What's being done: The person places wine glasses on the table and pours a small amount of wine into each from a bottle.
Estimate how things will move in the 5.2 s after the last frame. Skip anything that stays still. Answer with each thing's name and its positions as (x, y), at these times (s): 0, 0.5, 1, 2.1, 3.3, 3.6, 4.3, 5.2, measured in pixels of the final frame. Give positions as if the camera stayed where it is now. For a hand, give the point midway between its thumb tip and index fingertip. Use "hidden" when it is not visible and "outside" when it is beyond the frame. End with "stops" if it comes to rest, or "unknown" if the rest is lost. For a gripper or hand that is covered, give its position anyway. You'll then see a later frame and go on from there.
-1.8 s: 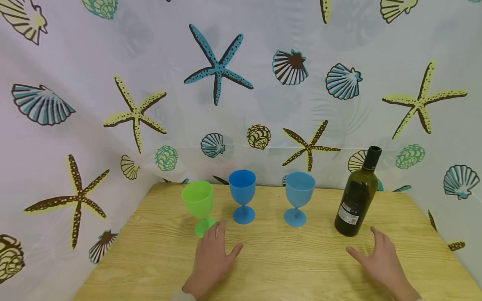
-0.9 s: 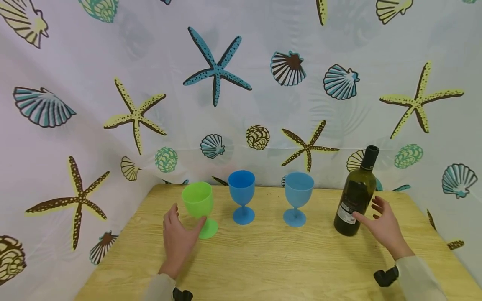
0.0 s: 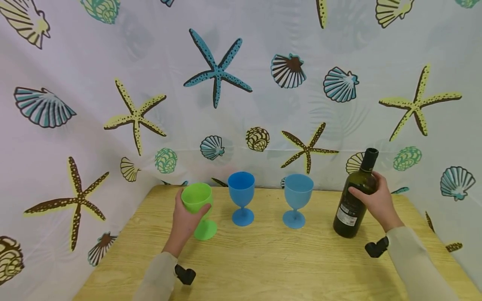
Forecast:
green plastic goblet: (199, 207) (199, 206) (201, 210) (263, 226) (287, 229) stops
dark green wine bottle: (356, 196) (356, 196) (356, 196) hidden (356, 196) (356, 197) (358, 209) (358, 220)
left hand: (188, 189) (189, 188) (192, 191) (250, 207) (271, 208) unknown

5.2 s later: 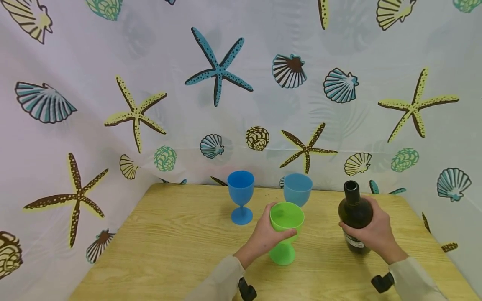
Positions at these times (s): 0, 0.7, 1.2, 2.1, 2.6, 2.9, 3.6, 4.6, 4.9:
dark green wine bottle: (356, 220) (352, 223) (355, 225) (360, 220) (361, 218) (363, 216) (362, 212) stops
right hand: (325, 204) (319, 214) (317, 214) (317, 210) (316, 210) (317, 209) stops

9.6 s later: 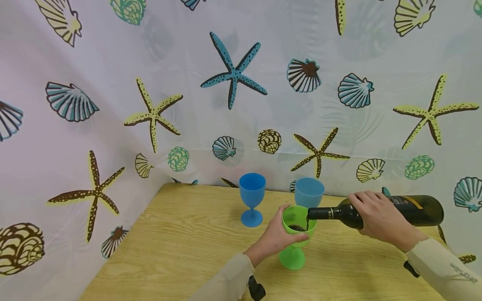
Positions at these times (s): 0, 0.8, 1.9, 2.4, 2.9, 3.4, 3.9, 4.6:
dark green wine bottle: (379, 212) (379, 212) (379, 212) (379, 212) (380, 212) (378, 217) (375, 223) (373, 228)

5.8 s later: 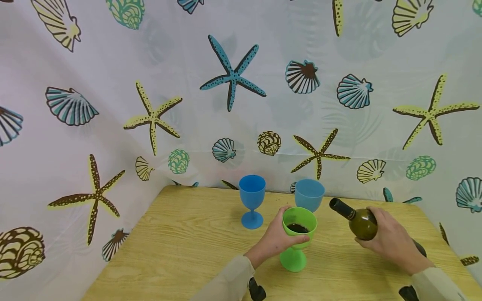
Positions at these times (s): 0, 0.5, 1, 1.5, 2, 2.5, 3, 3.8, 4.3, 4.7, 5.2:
green plastic goblet: (297, 234) (297, 234) (297, 234) (297, 234) (298, 234) (290, 234) (274, 232) (250, 225) (238, 218) (230, 212) (226, 205)
dark green wine bottle: (375, 231) (376, 226) (375, 219) (374, 215) stops
left hand: (282, 212) (281, 212) (281, 212) (281, 212) (281, 212) (275, 212) (260, 210) (238, 203) (227, 197) (221, 192) (216, 186)
right hand: (337, 216) (338, 206) (346, 197) (348, 194) stops

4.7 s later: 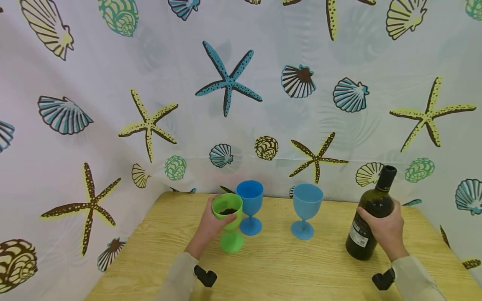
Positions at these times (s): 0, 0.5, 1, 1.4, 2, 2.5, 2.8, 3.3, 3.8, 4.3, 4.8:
green plastic goblet: (228, 218) (224, 210) (219, 207) (216, 205) stops
dark blue plastic goblet: (251, 202) (251, 202) (251, 202) (251, 202) (251, 202) (251, 202) (251, 202) (251, 202) (251, 202) (253, 204) (264, 213)
left hand: (218, 198) (214, 192) (209, 188) (206, 186) (205, 185) (202, 178) (217, 175) (240, 180) (242, 181) (244, 184) (254, 191)

